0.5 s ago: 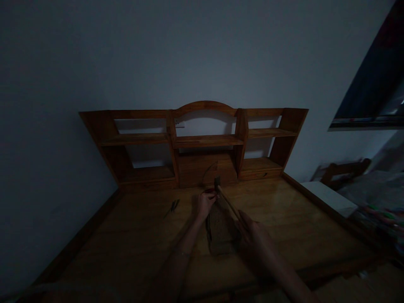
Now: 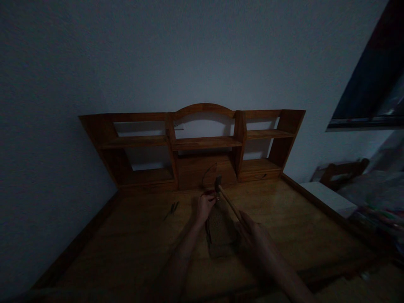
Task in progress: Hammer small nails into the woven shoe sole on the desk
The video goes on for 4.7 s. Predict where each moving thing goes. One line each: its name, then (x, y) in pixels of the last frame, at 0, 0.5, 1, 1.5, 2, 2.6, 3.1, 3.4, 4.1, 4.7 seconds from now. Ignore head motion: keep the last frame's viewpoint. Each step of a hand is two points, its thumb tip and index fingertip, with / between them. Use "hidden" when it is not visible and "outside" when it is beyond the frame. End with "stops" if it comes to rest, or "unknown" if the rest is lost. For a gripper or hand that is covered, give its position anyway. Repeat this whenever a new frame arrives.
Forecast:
wooden-handled hammer: (231, 205) (230, 207) (229, 204) (230, 205) (230, 206) (230, 206) (257, 209) (264, 210) (262, 210) (261, 210)
left hand: (217, 198)/(217, 200) (216, 199)/(218, 199) (216, 199)/(218, 201) (216, 199)/(218, 201) (217, 199)/(217, 201) (217, 199)/(218, 201) (212, 194)/(215, 188) (211, 199)/(221, 194) (215, 196)/(218, 194) (217, 198)/(219, 197)
right hand: (243, 228)/(238, 213) (241, 226)/(237, 214) (242, 224)/(237, 212) (241, 225)/(237, 214) (242, 225)/(237, 212) (241, 224)/(237, 213) (263, 224)/(260, 219) (270, 224)/(265, 220) (267, 225)/(263, 221) (267, 225)/(262, 220)

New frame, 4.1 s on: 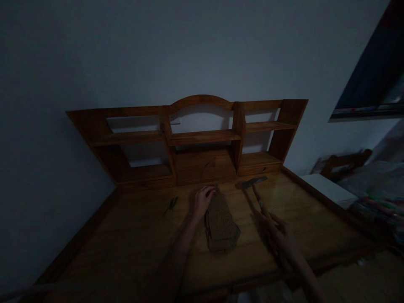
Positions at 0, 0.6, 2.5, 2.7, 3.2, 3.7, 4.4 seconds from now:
wooden-handled hammer: (261, 205) (260, 204) (234, 205) (233, 206) (235, 207) (257, 205) (270, 206)
right hand: (267, 219)/(262, 215) (266, 220)/(262, 214) (243, 223)/(239, 211) (243, 224)/(238, 212) (243, 225)/(240, 212) (265, 222)/(261, 217) (275, 224)/(271, 218)

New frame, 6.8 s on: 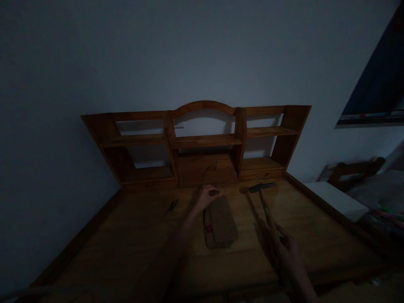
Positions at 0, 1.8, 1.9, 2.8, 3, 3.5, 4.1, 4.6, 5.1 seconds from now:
wooden-handled hammer: (267, 211) (266, 211) (266, 211) (266, 213) (266, 213) (260, 209) (236, 206) (239, 203) (242, 201)
small metal nail: (220, 195) hidden hidden (161, 211) stops
right hand: (271, 230)/(268, 224) (270, 230)/(267, 224) (270, 230)/(267, 225) (269, 234)/(267, 230) (268, 234)/(267, 229) (264, 230)/(264, 223) (244, 226)/(242, 213) (245, 220)/(243, 210) (246, 218)/(244, 209)

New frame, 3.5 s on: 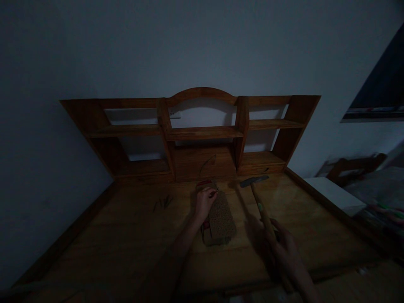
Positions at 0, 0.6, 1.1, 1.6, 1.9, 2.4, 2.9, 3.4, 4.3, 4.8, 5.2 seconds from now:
wooden-handled hammer: (260, 206) (235, 203) (238, 200) (241, 198) (234, 198) (237, 198) (234, 204) (232, 207) (250, 202) (257, 202) (254, 202)
small metal nail: (217, 191) (216, 191) (216, 191) (217, 192) (217, 191) (218, 192) (216, 192) (216, 192) hidden hidden (211, 181)
left hand: (216, 193)/(218, 192) (216, 193)/(218, 193) (216, 193)/(218, 192) (217, 194)/(218, 192) (217, 194)/(219, 193) (216, 194)/(218, 192) (216, 194)/(218, 192) (216, 194)/(218, 194) (210, 189)/(213, 188) (215, 188)/(213, 185) (211, 182)/(211, 182)
right hand: (264, 228)/(263, 220) (243, 225)/(242, 211) (244, 218)/(242, 207) (245, 216)/(243, 206) (240, 214)/(235, 205) (244, 215)/(240, 204) (243, 223)/(240, 210) (242, 226)/(237, 212) (253, 221)/(251, 212) (260, 220)/(257, 214) (258, 220)/(255, 213)

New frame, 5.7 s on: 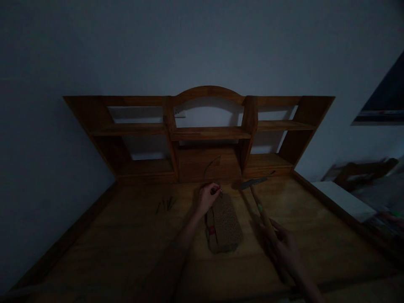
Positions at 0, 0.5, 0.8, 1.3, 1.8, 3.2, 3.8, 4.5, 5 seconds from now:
wooden-handled hammer: (260, 208) (261, 208) (259, 205) (240, 205) (245, 201) (247, 205) (252, 204) (265, 211) (271, 215)
right hand: (265, 227)/(262, 219) (265, 226)/(262, 219) (263, 224)/(260, 215) (251, 227)/(247, 210) (253, 222)/(249, 208) (256, 227)/(251, 214) (261, 225)/(257, 212) (270, 231)/(266, 223) (276, 236)/(269, 228)

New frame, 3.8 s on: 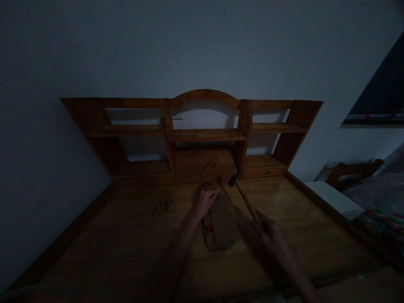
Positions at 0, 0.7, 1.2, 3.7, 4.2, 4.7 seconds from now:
wooden-handled hammer: (247, 203) (259, 209) (265, 213) stops
left hand: (219, 194)/(222, 191) (214, 193)/(221, 186) (210, 195)/(222, 189) unknown
right hand: (255, 223)/(251, 210) (264, 228)/(260, 221) (269, 232)/(263, 225) stops

